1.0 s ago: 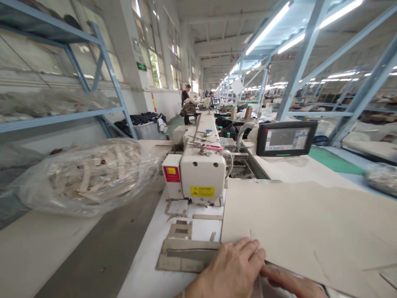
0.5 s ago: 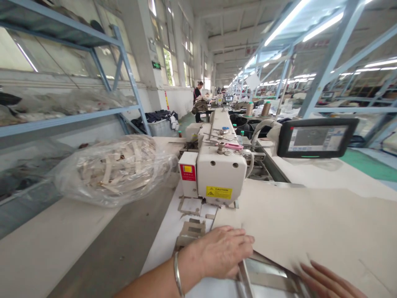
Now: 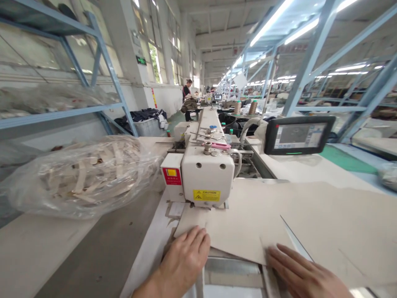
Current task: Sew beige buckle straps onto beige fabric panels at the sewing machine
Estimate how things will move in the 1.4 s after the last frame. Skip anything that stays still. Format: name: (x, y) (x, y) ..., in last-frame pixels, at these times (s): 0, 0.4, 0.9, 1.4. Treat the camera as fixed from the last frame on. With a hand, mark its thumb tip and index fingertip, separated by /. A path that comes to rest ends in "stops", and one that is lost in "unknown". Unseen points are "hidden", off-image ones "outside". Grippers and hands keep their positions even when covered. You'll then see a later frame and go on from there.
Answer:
beige fabric panel with handle loop: (233, 222) (218, 215) (215, 208) (227, 193)
left hand: (201, 244)/(210, 237) (194, 246)/(202, 235) (179, 243)/(199, 227) (189, 219)/(200, 212)
right hand: (287, 277)/(264, 260) (272, 248)/(254, 242) (262, 232)/(247, 223) (244, 237)/(241, 214)

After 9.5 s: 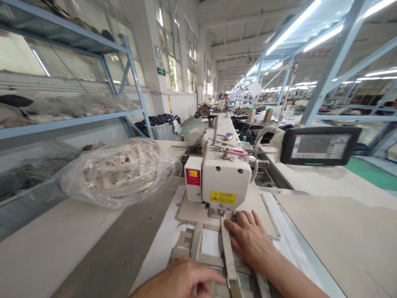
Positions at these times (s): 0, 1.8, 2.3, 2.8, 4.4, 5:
beige fabric panel with handle loop: (341, 240) (341, 240) (352, 256) (236, 225) (252, 201) (231, 207)

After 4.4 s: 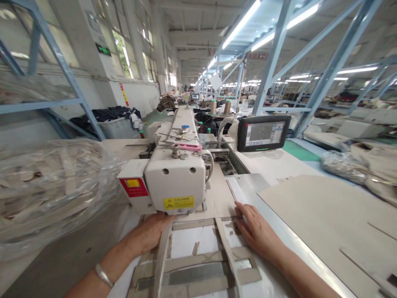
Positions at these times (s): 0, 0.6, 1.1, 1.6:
beige fabric panel with handle loop: (208, 203) (193, 211) stops
left hand: (175, 229)/(185, 211) (157, 235)/(172, 223) (171, 248)/(168, 228) (171, 245)/(171, 225)
right hand: (240, 220)/(234, 205) (226, 230)/(218, 215) (228, 241)/(218, 231) (221, 231)/(212, 217)

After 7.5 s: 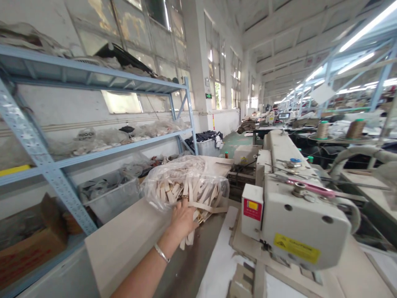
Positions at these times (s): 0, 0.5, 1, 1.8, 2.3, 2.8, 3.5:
beige strap with gold buckle: (188, 207) (200, 219) (226, 250) outside outside outside outside
left hand: (195, 224)/(195, 213) (200, 213)/(207, 213) unknown

